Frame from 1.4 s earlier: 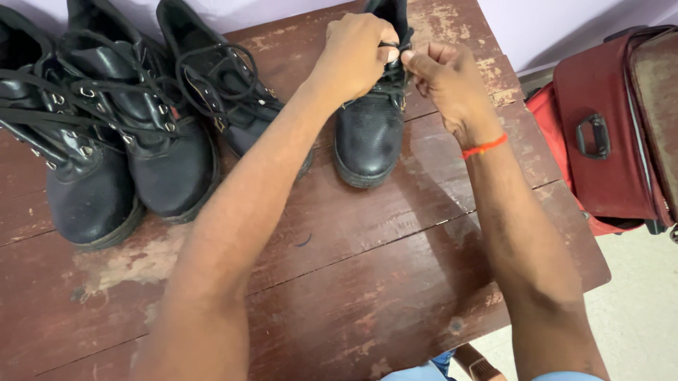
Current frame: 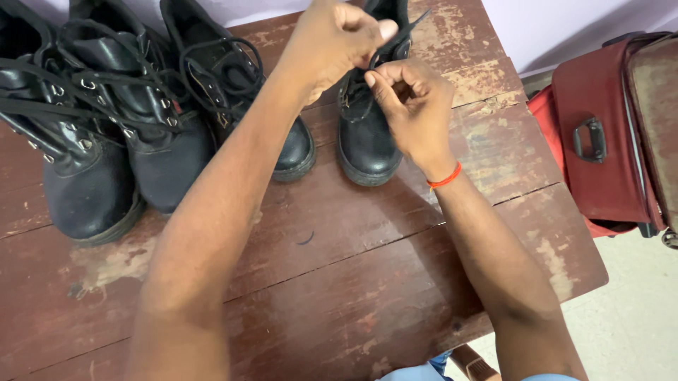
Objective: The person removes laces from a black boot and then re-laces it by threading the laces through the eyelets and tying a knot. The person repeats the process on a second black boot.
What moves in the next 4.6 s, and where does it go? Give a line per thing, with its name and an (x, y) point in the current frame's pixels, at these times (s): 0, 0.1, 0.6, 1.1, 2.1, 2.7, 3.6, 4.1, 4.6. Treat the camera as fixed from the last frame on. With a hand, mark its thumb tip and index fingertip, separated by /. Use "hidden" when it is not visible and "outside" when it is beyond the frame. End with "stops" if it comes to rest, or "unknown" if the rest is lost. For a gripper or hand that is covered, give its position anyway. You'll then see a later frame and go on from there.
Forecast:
black shoelace: (373, 66) (374, 66) (375, 72) (392, 79) (394, 81) (395, 74) (379, 73) (387, 64) (387, 61)
left hand: (392, 28)/(384, 38) (392, 40)/(385, 48) (377, 43)/(373, 35) (390, 56)/(392, 48) (395, 51)/(395, 50) (388, 55)/(390, 24) (346, 65)/(346, 54) (392, 25)/(393, 14) (395, 25)/(378, 42)
right hand: (372, 75)/(378, 83) (372, 75)/(379, 86) (392, 58)/(413, 54) (413, 64)/(408, 57) (411, 67)/(408, 60) (469, 49)/(457, 52) (420, 64)/(420, 45) (416, 49)/(417, 46) (421, 22)/(418, 11)

